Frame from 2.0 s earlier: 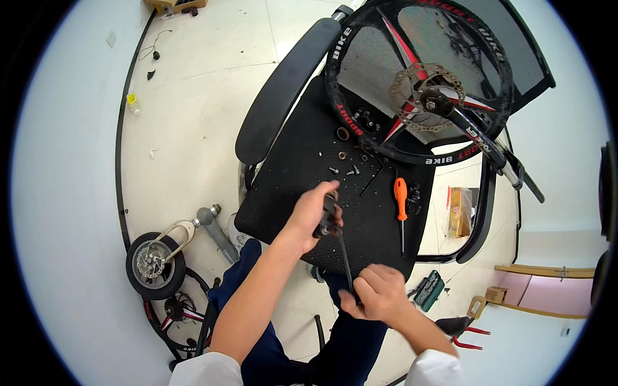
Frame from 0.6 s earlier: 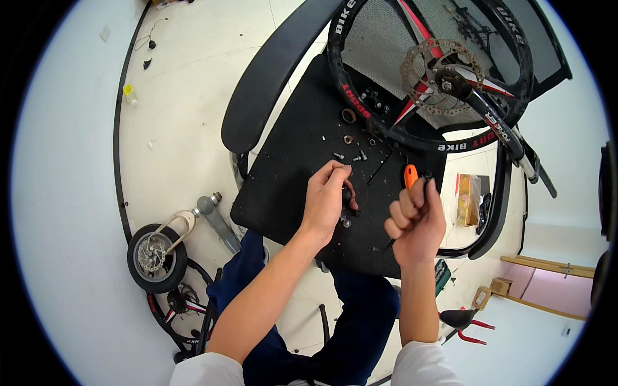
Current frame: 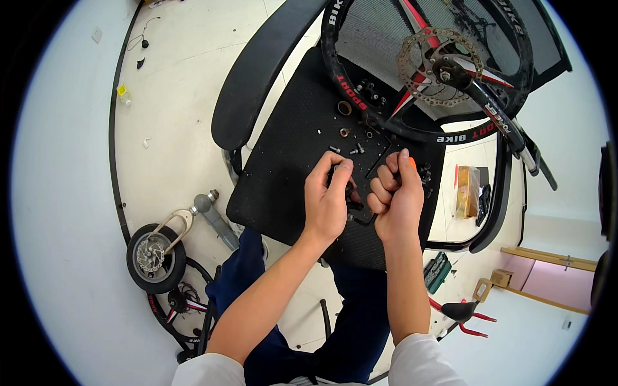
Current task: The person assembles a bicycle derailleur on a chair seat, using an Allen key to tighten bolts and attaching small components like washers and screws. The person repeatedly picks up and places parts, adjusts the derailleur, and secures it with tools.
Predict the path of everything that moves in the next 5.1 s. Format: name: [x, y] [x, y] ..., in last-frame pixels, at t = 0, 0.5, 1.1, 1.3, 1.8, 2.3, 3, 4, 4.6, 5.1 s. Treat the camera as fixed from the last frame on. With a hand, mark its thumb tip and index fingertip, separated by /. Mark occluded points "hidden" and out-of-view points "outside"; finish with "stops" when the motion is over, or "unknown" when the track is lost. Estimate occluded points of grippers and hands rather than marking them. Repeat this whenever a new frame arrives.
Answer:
black brake caliper with silver bolts: [350, 196] [342, 196] [334, 196] [345, 202] [351, 192] [307, 175] [343, 187] [355, 152] [320, 139] [405, 185]
black brake caliper with lever arm: [424, 176] [424, 176] [424, 176] [424, 176] [424, 176] [424, 176] [424, 176] [396, 176] [363, 203] [414, 203]
large black Allen key: [371, 219] [364, 212] [365, 214] [366, 214] hidden hidden hidden hidden [419, 199] [419, 199]
left hand: [349, 162]/[352, 173] [340, 165]/[344, 176] [330, 165]/[332, 174] [340, 173]/[341, 181] [385, 212]/[384, 212] [320, 163]/[312, 154] [337, 165]/[334, 170] [333, 146]/[334, 145] [304, 150]/[310, 141] [233, 160]/[273, 172]
right hand: [407, 149]/[396, 170] [397, 159]/[385, 173] [388, 170]/[380, 178] [384, 168]/[376, 177] [344, 183]/[340, 194] [380, 182]/[378, 187] [354, 200]/[363, 181] [422, 180]/[403, 162] [386, 197]/[351, 147] [432, 191]/[418, 167]

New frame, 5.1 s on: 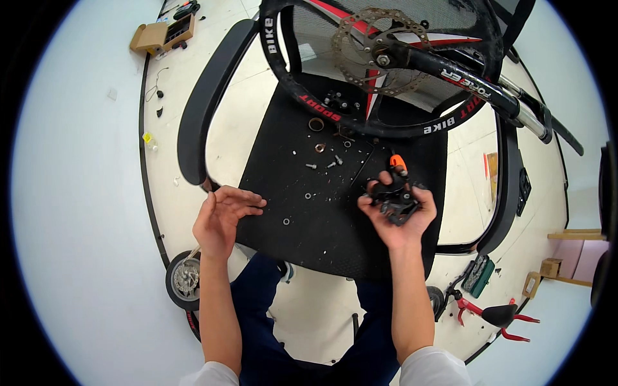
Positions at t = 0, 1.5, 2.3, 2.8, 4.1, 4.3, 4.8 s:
black brake caliper with silver bolts: [391, 188] [412, 165] [380, 171] stops
black brake caliper with lever arm: [398, 207] [409, 183] [370, 177] [342, 178] [362, 186] stops
black brake caliper with silver bolts: [339, 100] [276, 164] [293, 172] [295, 170] [310, 179] [311, 179] [290, 171]
left hand: [210, 191]/[247, 196] [280, 164]/[271, 159] [277, 176]/[275, 163] [281, 175]/[276, 165] [311, 188]/[307, 168] [314, 187]/[307, 167] [278, 167]/[265, 156]
right hand: [417, 190]/[398, 167] [405, 173]/[412, 157] [371, 184]/[384, 161] [343, 178]/[342, 171] [326, 183]/[327, 176] [325, 180]/[329, 178] [348, 172]/[350, 166]

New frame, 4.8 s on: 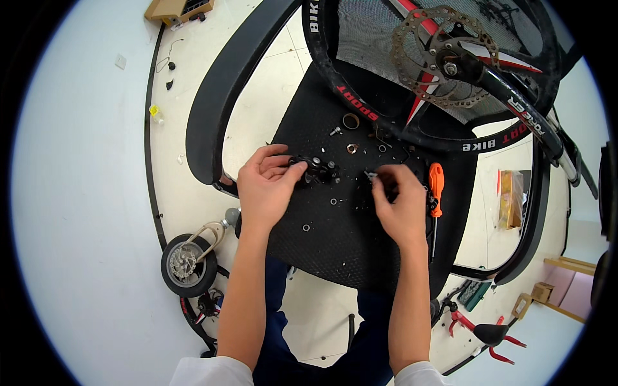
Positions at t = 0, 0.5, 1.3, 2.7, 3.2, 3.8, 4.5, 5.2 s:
black brake caliper with lever arm: [396, 199] [396, 199] [396, 199] [396, 199] [396, 199] [396, 199] [396, 199] [406, 213]
black brake caliper with silver bolts: [315, 170] [317, 165] [305, 158] [311, 153] [321, 168] stops
small silver bolt: [371, 176] [377, 179] [377, 179] [377, 179] [404, 189] [434, 201] [432, 209] [428, 217]
left hand: [302, 165]/[287, 149] [302, 172]/[293, 175] [301, 168]/[291, 166] [301, 165]/[290, 159] [307, 169]/[297, 165] [357, 203]/[358, 194] [362, 210]/[367, 203] [396, 227]/[398, 198]
right hand: [379, 180]/[382, 174] [313, 319]/[308, 314] [299, 353]/[305, 350] outside [367, 189]/[375, 182] [436, 208]/[436, 198] [426, 213]/[429, 206] [425, 221]/[425, 212]

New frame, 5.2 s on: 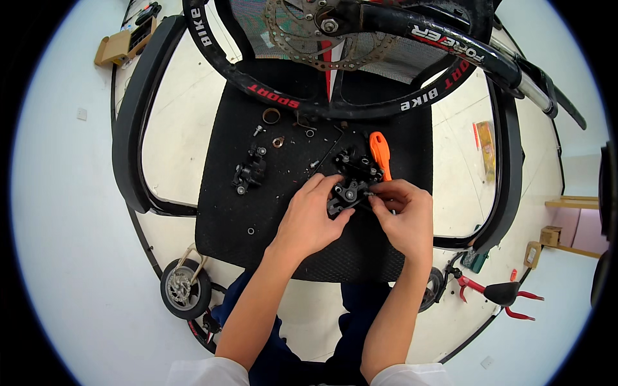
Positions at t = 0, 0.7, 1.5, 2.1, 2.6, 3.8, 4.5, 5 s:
black brake caliper with lever arm: [348, 195] [319, 193] [293, 189] [295, 185] [267, 173] [233, 160] [248, 161] [251, 159]
small silver bolt: [369, 194] [346, 191] [319, 181] hidden hidden [285, 177] [298, 173] hidden
left hand: [347, 211]/[340, 181] [334, 211]/[325, 192] [311, 208]/[300, 195] [308, 207]/[302, 188] [291, 192]/[272, 177] [259, 170]/[252, 142] [284, 179]/[259, 147] [282, 172]/[262, 150]
right hand: [376, 197]/[375, 188] [353, 194]/[352, 186] [326, 184]/[328, 178] [326, 171]/[333, 181] [338, 160]/[332, 183] [287, 186]/[289, 174] [300, 179]/[301, 171] [299, 179]/[298, 165]

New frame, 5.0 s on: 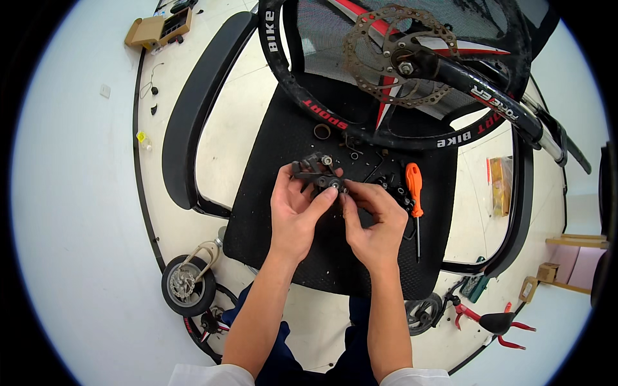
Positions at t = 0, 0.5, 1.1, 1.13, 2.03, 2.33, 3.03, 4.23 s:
black brake caliper with lever arm: [320, 175] [321, 175] [323, 177] [323, 177] [297, 184] [295, 194] [313, 200] [314, 201]
thin black Allen key: [371, 171] [371, 171] [371, 171] [371, 171] [372, 167] [357, 172] [367, 190] [334, 178]
left hand: [334, 190]/[315, 165] [335, 191]/[318, 167] [334, 192]/[321, 168] [334, 191]/[321, 167] [294, 176]/[299, 172] [299, 186]/[300, 183] [318, 189]/[316, 190] [320, 192]/[318, 192]
right hand: [345, 198]/[348, 185] [349, 198]/[351, 186] [350, 200]/[356, 194] [349, 200]/[355, 194] [358, 190]/[368, 190] [359, 194]/[364, 197] [346, 192]/[348, 189] [377, 218]/[379, 205]

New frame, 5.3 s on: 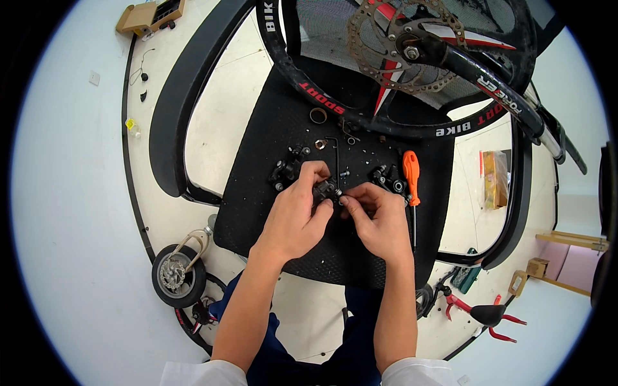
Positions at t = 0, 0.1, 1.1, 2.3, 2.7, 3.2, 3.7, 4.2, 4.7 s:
black brake caliper with lever arm: [325, 191] [325, 191] [300, 187] [311, 204] [313, 207] [316, 208] [312, 201] [328, 219] [318, 223]
large black Allen key: hidden hidden [347, 194] [343, 187] [346, 187] [339, 190] [348, 228] [357, 267] [367, 259]
left hand: [326, 201]/[323, 172] [326, 202]/[326, 172] [323, 178]/[320, 180] [312, 179]/[325, 181] [316, 182]/[328, 185] [315, 184]/[327, 193] [315, 193]/[317, 193] [335, 224]/[331, 207] [339, 223]/[338, 216]
right hand: [346, 199]/[347, 200] [345, 200]/[345, 202] [368, 203]/[366, 197] [352, 191]/[340, 185] [350, 190]/[347, 191] [342, 194]/[344, 187] [334, 195]/[334, 191] [351, 208]/[341, 230] [349, 219]/[346, 252]

